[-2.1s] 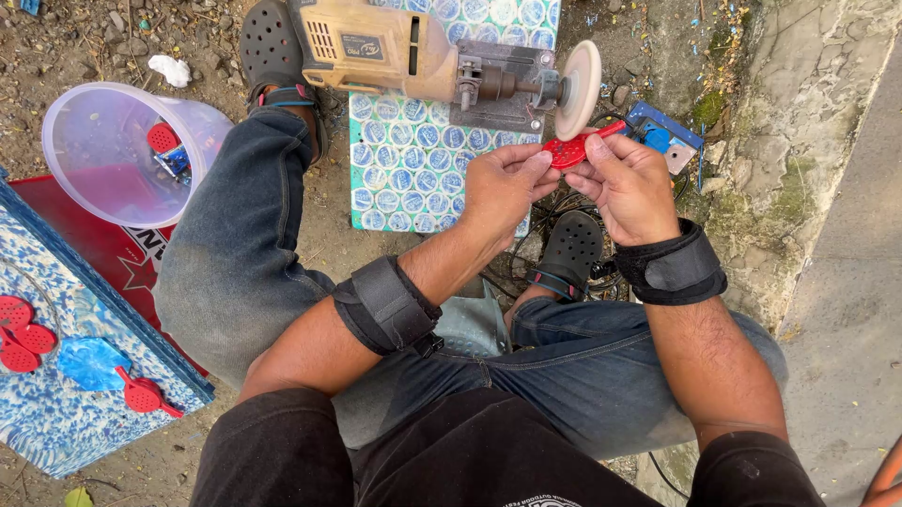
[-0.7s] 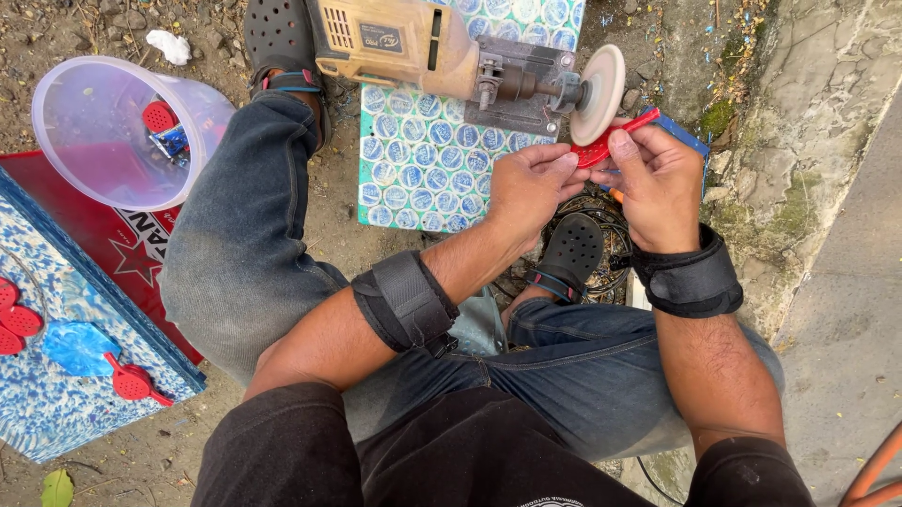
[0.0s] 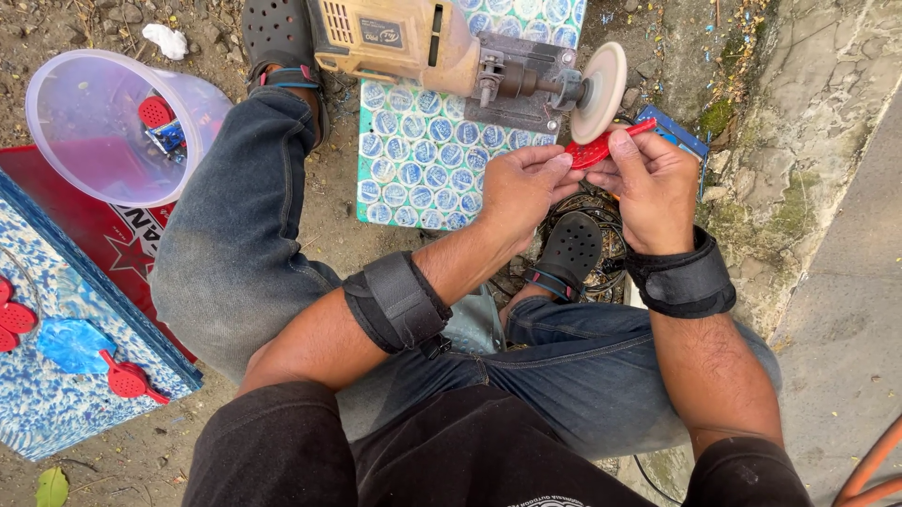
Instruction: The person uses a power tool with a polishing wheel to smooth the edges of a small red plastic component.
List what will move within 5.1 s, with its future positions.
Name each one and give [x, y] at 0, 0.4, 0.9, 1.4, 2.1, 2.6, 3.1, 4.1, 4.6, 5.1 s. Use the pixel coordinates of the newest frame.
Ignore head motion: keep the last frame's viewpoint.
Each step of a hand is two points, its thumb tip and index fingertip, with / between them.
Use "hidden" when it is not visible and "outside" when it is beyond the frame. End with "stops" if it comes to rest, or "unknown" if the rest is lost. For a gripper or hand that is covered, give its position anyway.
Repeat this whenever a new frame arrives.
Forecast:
small red plastic paddle racket: [598, 148] [594, 148] [589, 147] [589, 145] [597, 146] [624, 167] [610, 159] [573, 157] [592, 181] [592, 164]
left hand: [566, 157]/[567, 151] [565, 155]/[566, 149] [560, 155]/[559, 147] [564, 160]/[559, 150] [571, 159]/[565, 147] [595, 184]/[594, 164] [586, 178]/[582, 149] [558, 180]/[555, 182] [572, 201]/[570, 199] [573, 182]/[578, 174]
right hand: [620, 135]/[603, 133] [619, 132]/[598, 137] [616, 131]/[595, 132] [616, 134]/[596, 135] [623, 134]/[605, 129] [653, 163]/[648, 155] [607, 166]/[638, 140] [578, 160]/[606, 102] [599, 187]/[631, 143] [592, 176]/[604, 151]

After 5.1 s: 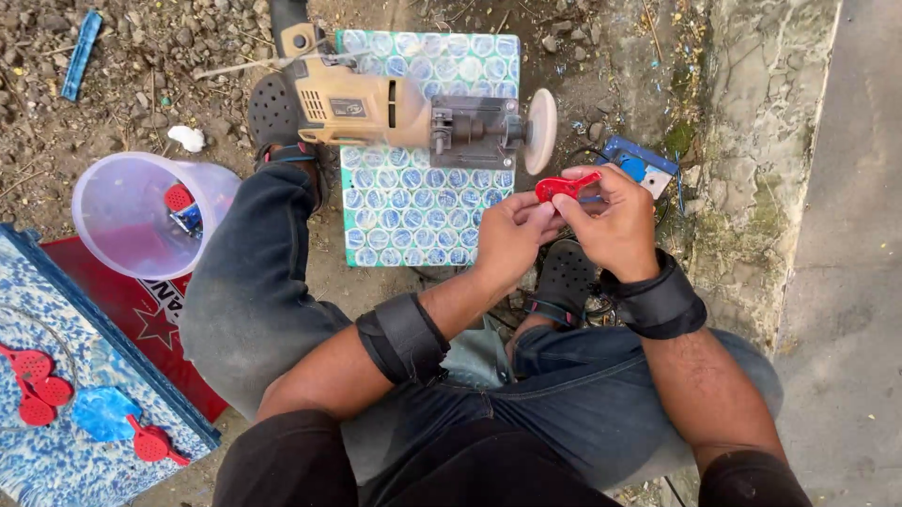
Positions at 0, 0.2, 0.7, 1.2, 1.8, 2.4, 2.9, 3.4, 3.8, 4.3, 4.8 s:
small red plastic paddle racket: [561, 186] [558, 182] [558, 177] [548, 176] [556, 172] [567, 181] [554, 177] [565, 166] [564, 166] [555, 170] [567, 159]
left hand: [548, 204]/[553, 197] [548, 205]/[554, 186] [549, 201]/[560, 182] [543, 204]/[557, 191] [546, 196]/[558, 176] [544, 188]/[551, 180] [543, 194]/[550, 181] [550, 193]/[558, 166] [551, 195]/[562, 177] [549, 199]/[557, 181] [551, 205]/[549, 161]
right hand: [559, 196]/[567, 174] [555, 189]/[561, 167] [554, 183]/[560, 165] [543, 184]/[554, 173] [550, 179]/[558, 162] [573, 189]/[573, 171] [548, 178]/[553, 159] [561, 172]/[572, 157] [561, 171]/[570, 157] [551, 178]/[564, 149] [560, 164]/[585, 134]

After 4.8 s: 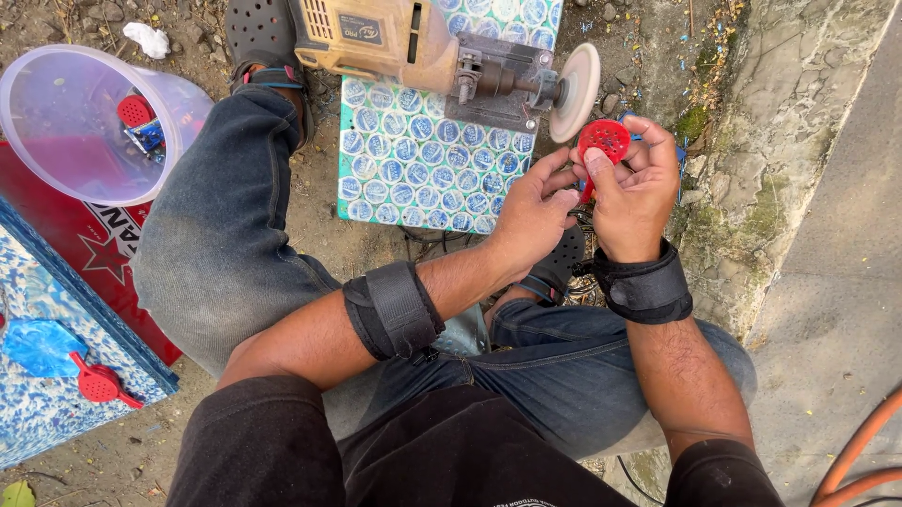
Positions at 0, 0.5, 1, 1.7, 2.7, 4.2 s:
small red plastic paddle racket: [600, 146] [583, 157] [591, 148] [607, 142] [594, 146] [579, 160]
left hand: [575, 195]/[577, 145] [569, 201]/[577, 194] [562, 181]/[571, 176] [560, 145]/[543, 137] [535, 144]/[515, 139] [561, 186]/[579, 187]
right hand: [594, 152]/[626, 122] [584, 155]/[599, 137] [596, 145]/[609, 133] [619, 138]/[635, 127] [602, 141]/[618, 133] [565, 153]/[598, 143]

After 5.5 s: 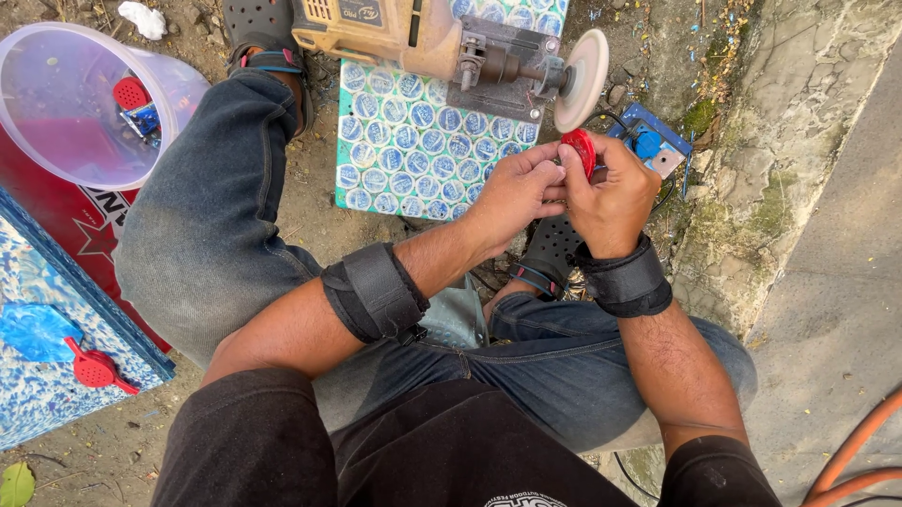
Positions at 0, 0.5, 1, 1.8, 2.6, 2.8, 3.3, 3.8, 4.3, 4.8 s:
small red plastic paddle racket: [578, 152] [587, 148] [586, 150] [580, 163] [614, 213] [615, 202] [629, 141] [625, 134] [604, 132] [583, 152]
left hand: [558, 167]/[574, 148] [560, 169]/[581, 148] [565, 168]/[579, 147] [564, 183]/[555, 172] [572, 177]/[582, 168] [557, 191]/[560, 184] [561, 159]/[564, 149] [563, 156]/[569, 142] [546, 157]/[551, 146] [533, 175]/[537, 185]
right hand: [568, 144]/[580, 137] [577, 143]/[591, 139] [574, 146]/[590, 139] [597, 171]/[647, 135] [610, 217]/[653, 160] [607, 208]/[622, 183] [629, 151]/[633, 134] [629, 141]/[627, 126] [608, 134]/[603, 123] [588, 154]/[584, 139]

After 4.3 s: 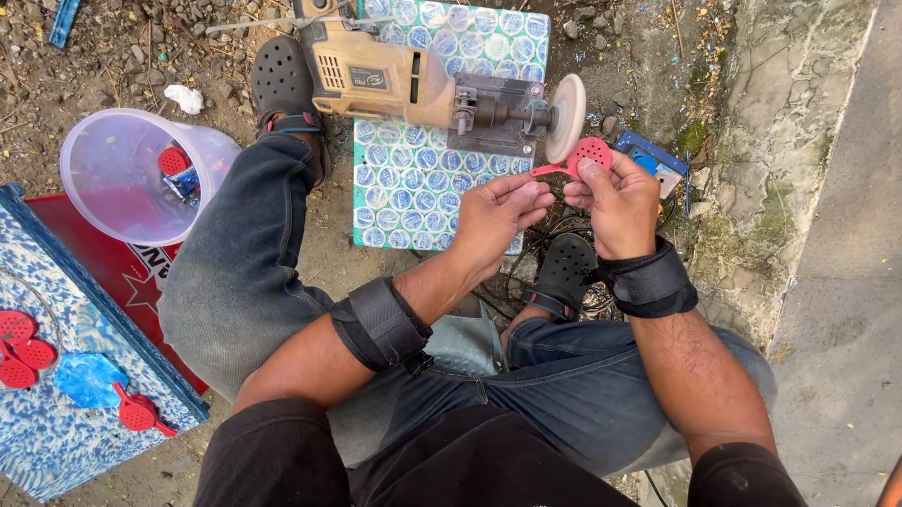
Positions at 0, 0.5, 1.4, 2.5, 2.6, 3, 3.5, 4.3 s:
small red plastic paddle racket: [584, 161] [567, 180] [550, 187] [578, 155] [582, 152] [597, 152] [580, 169] [565, 169]
left hand: [532, 187]/[537, 177] [522, 205]/[528, 213] [546, 232]/[543, 227] [538, 182]/[536, 172] [540, 174]/[533, 166] [551, 163]/[524, 160] [542, 171]/[526, 163] [541, 183]/[538, 183]
right hand: [587, 162]/[582, 152] [570, 182]/[566, 168] [551, 182]/[544, 179] [581, 157]/[575, 147] [585, 153]/[578, 150] [602, 156]/[597, 147] [581, 176]/[583, 168] [577, 167]/[563, 155]

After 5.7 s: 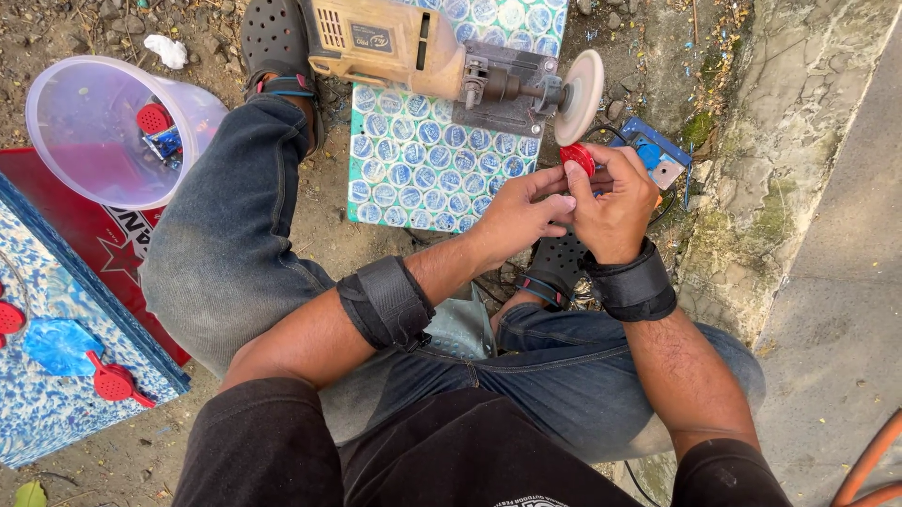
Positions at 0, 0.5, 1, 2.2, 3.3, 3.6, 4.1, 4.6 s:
small red plastic paddle racket: [578, 161] [589, 154] [582, 158] [597, 138] [590, 142] [602, 142] [600, 142] [562, 153]
left hand: [569, 203]/[573, 167] [568, 209]/[567, 147] [570, 213]/[562, 158] [552, 180]/[540, 144] [553, 163]/[550, 149] [554, 156]/[551, 143] [549, 156]/[533, 141] [532, 141]/[515, 125]
right hand: [572, 163]/[582, 150] [586, 158]/[603, 146] [581, 159]/[598, 144] [605, 141]/[621, 127] [600, 144]/[601, 127] [616, 145]/[621, 129] [613, 144]/[620, 130] [570, 164]/[574, 149]

